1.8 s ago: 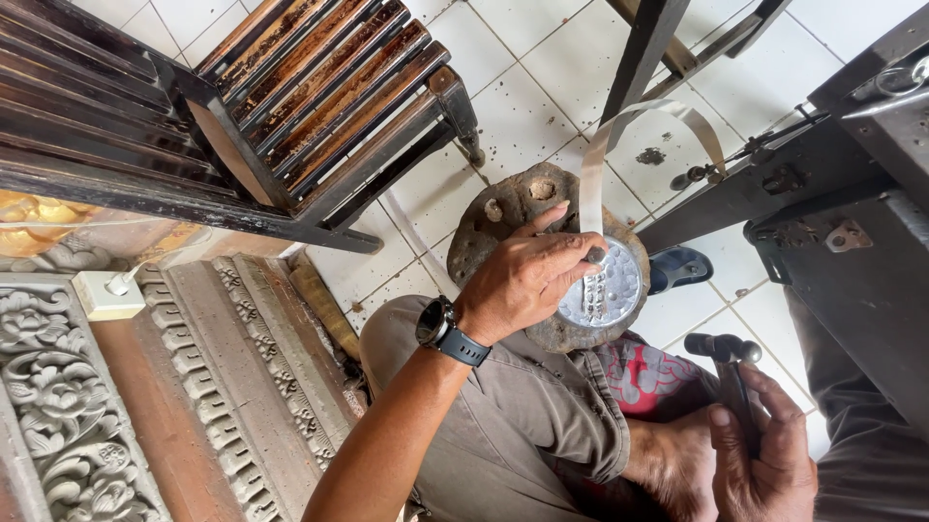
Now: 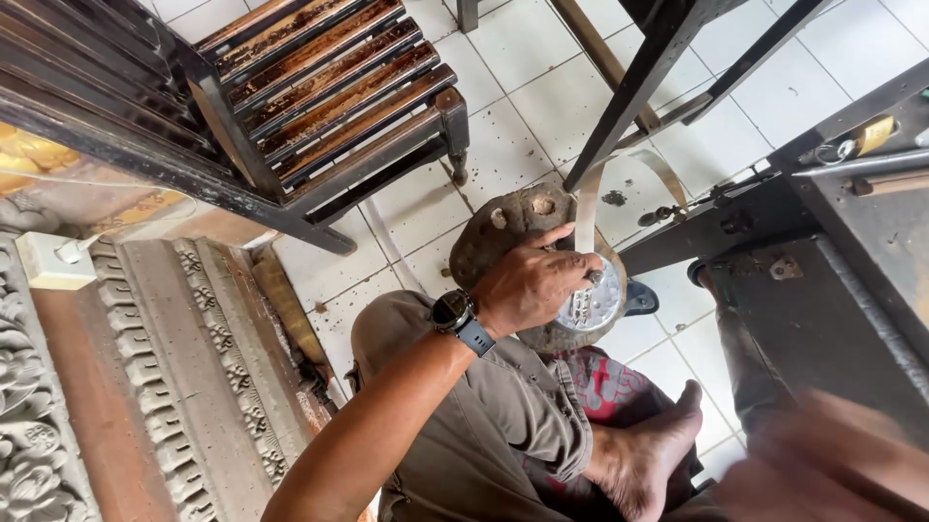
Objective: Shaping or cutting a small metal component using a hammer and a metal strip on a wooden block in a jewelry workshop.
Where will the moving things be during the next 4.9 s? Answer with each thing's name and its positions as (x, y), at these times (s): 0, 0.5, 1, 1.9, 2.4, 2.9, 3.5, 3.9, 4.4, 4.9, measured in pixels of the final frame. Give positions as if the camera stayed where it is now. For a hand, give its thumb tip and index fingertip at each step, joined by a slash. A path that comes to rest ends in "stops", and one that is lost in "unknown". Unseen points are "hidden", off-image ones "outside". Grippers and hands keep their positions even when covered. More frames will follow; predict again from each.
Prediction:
ball-peen hammer: hidden hidden (637, 295) (638, 276) (638, 275) (639, 276) (638, 275) (638, 276) (716, 303) (725, 313)
steel punch: (594, 276) (603, 270) (598, 271) (605, 252) (612, 259) (610, 261) (608, 262) (612, 265) (604, 265) (603, 262)
left hand: (576, 274)/(603, 256) (587, 273)/(611, 251) (585, 281)/(611, 251) (610, 263)/(619, 246) (617, 265)/(625, 253) (613, 264)/(626, 254) (611, 264)/(624, 253) (614, 265)/(627, 256) (600, 267)/(621, 252) (596, 264)/(620, 251)

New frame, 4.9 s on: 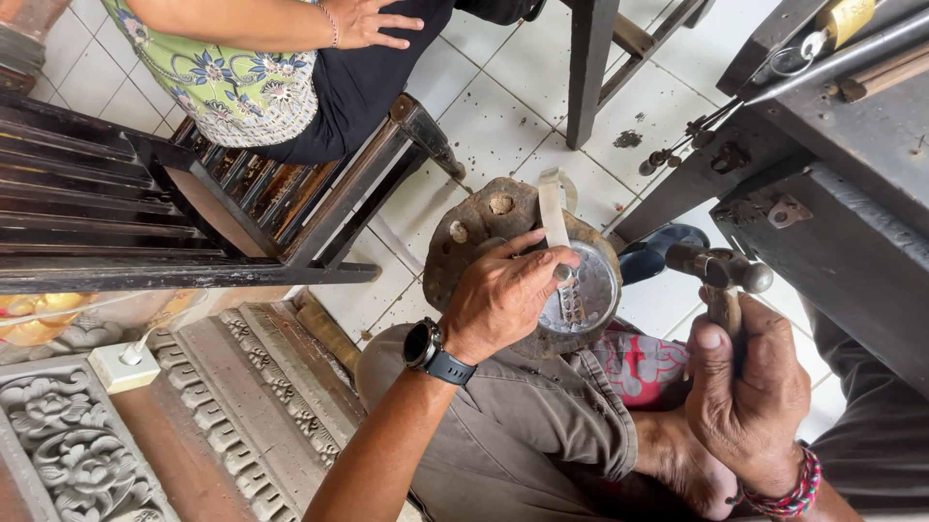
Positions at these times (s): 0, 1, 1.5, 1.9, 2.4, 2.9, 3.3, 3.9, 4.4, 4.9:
ball-peen hammer: (723, 297) (644, 306) (617, 290) (615, 291) (611, 293) (607, 295) (650, 273) (631, 287) stops
steel punch: (563, 271) (571, 279) (566, 278) (577, 280) (579, 276) (571, 280) (574, 279) (568, 261) (557, 257) (551, 242)
left hand: (559, 273)/(575, 256) (552, 277)/(576, 259) (563, 275)/(565, 261) (560, 275)/(579, 254) (569, 278)/(584, 253) (560, 272)/(584, 248) (564, 280)/(580, 267) (572, 269)/(576, 255) (566, 266)/(568, 247) (556, 250)/(559, 234)
right hand: (714, 330)/(728, 301) (668, 354)/(665, 311) (680, 361)/(665, 305) (863, 441)/(846, 364) (691, 443)/(685, 420) (638, 352)/(639, 292) (599, 304)/(637, 310) (576, 319)/(617, 314) stops

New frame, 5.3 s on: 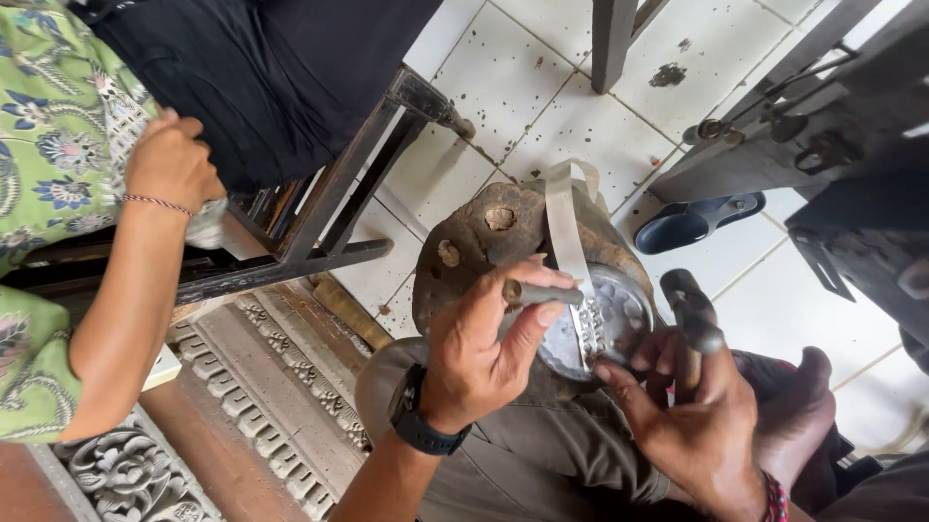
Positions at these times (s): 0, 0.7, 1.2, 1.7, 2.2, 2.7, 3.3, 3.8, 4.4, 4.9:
ball-peen hammer: (692, 342) (689, 341) (690, 333) (690, 334) (690, 335) (684, 336) (735, 358) (741, 367) (734, 365) (741, 367)
steel punch: (541, 294) (542, 306) (553, 310) (554, 309) (558, 315) (560, 321) (559, 318) (559, 321) (556, 315) (554, 312)
left hand: (550, 310)/(552, 279) (552, 310)/(510, 285) (556, 316)/(559, 293) (559, 320)/(558, 295) (551, 317)/(558, 286) (553, 319)/(566, 299) (551, 317)/(567, 306) (552, 319)/(564, 303) stops
right hand: (601, 368)/(657, 359) (598, 363)/(654, 350) (601, 362)/(656, 366) (599, 363)/(659, 369) (599, 364)/(656, 366) (598, 366)/(652, 363) (643, 383)/(695, 386) (648, 390)/(695, 393) (644, 391)/(693, 394) (649, 392)/(706, 399)

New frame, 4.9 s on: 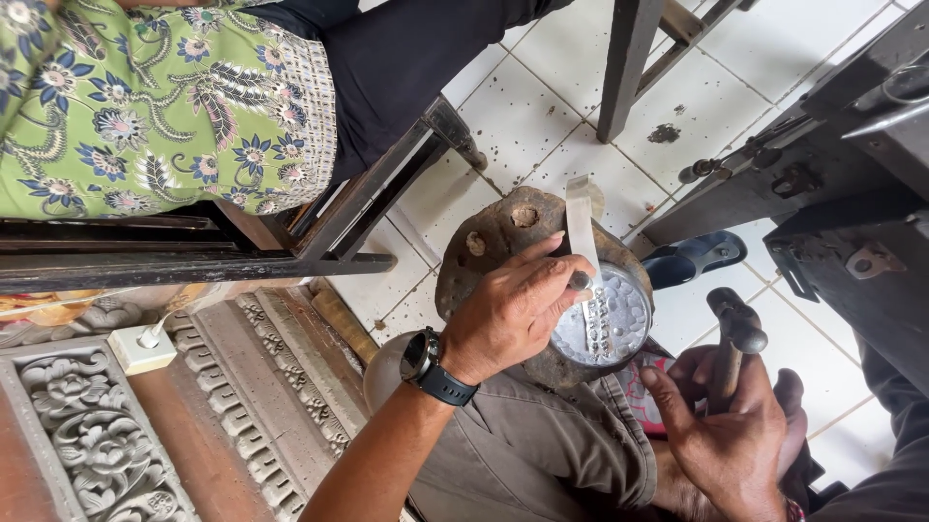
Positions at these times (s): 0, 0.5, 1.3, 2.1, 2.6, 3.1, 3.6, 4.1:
ball-peen hammer: (730, 351) (732, 352) (766, 372) (786, 391) (776, 398) (771, 386) stops
steel punch: (579, 280) (580, 285) (581, 278) (522, 275) (586, 278) (587, 280) (586, 283) (590, 286)
left hand: (583, 291)/(585, 273) (575, 287)/(588, 273) (588, 292)/(589, 275) (505, 273)/(525, 253) (595, 299)/(595, 274) stops
right hand: (650, 373)/(700, 379) (652, 371)/(695, 380) (741, 400)/(741, 373) (746, 414)/(758, 408) (738, 423)/(756, 414) (725, 404)/(745, 402) stops

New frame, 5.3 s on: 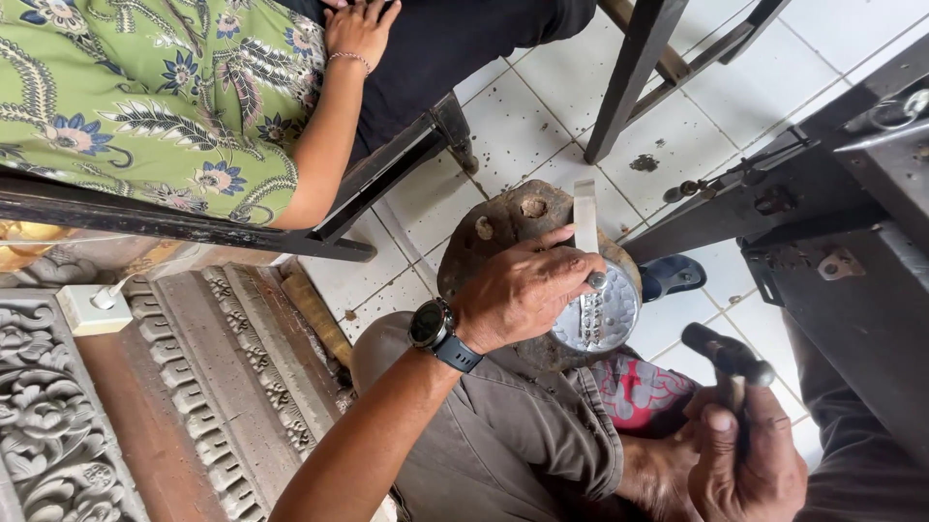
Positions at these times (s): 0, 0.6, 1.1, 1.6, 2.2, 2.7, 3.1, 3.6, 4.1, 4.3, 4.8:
ball-peen hammer: (732, 383) hidden hidden (668, 285) (705, 287) (668, 267) stops
steel punch: (595, 280) (597, 283) (600, 278) (602, 281) (605, 280) (600, 272) (597, 253) (600, 255) (604, 269) stops
left hand: (589, 283)/(603, 267) (587, 285)/(600, 264) (585, 281)/(606, 262) (584, 280)/(607, 267) (596, 289)/(612, 270) (604, 283)/(611, 270) (608, 269)/(615, 244) (609, 264)/(616, 246) (607, 277)/(619, 257) stops
right hand: (725, 410)/(746, 371) (790, 376)/(794, 373) (691, 348)/(706, 351) (680, 337)/(702, 336) (667, 317)/(693, 344) (614, 291)/(649, 307) (609, 288)/(647, 303) stops

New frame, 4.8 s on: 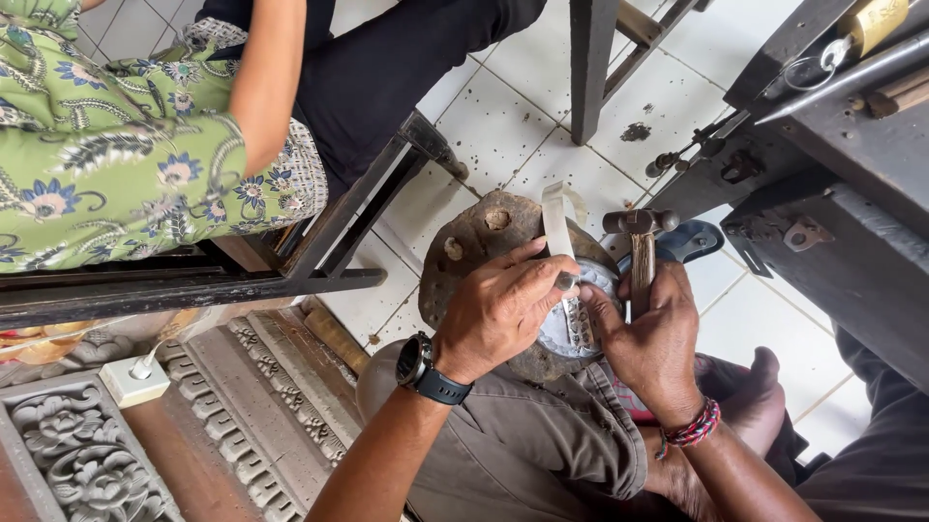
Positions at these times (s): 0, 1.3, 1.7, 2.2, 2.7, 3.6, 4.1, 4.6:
ball-peen hammer: (642, 257) (681, 306) (638, 307) (708, 301) (631, 279) (702, 469) (698, 498) (694, 520)
steel punch: (568, 281) (574, 290) (575, 291) (586, 287) (591, 280) (585, 289) (573, 268) (558, 262)
right hand: (584, 288)/(627, 299) (684, 357)/(697, 319) (662, 342)/(693, 340) (689, 344)/(725, 343) (683, 378)/(715, 387) (729, 495)/(745, 430) outside/(680, 495) (647, 339)/(645, 321)

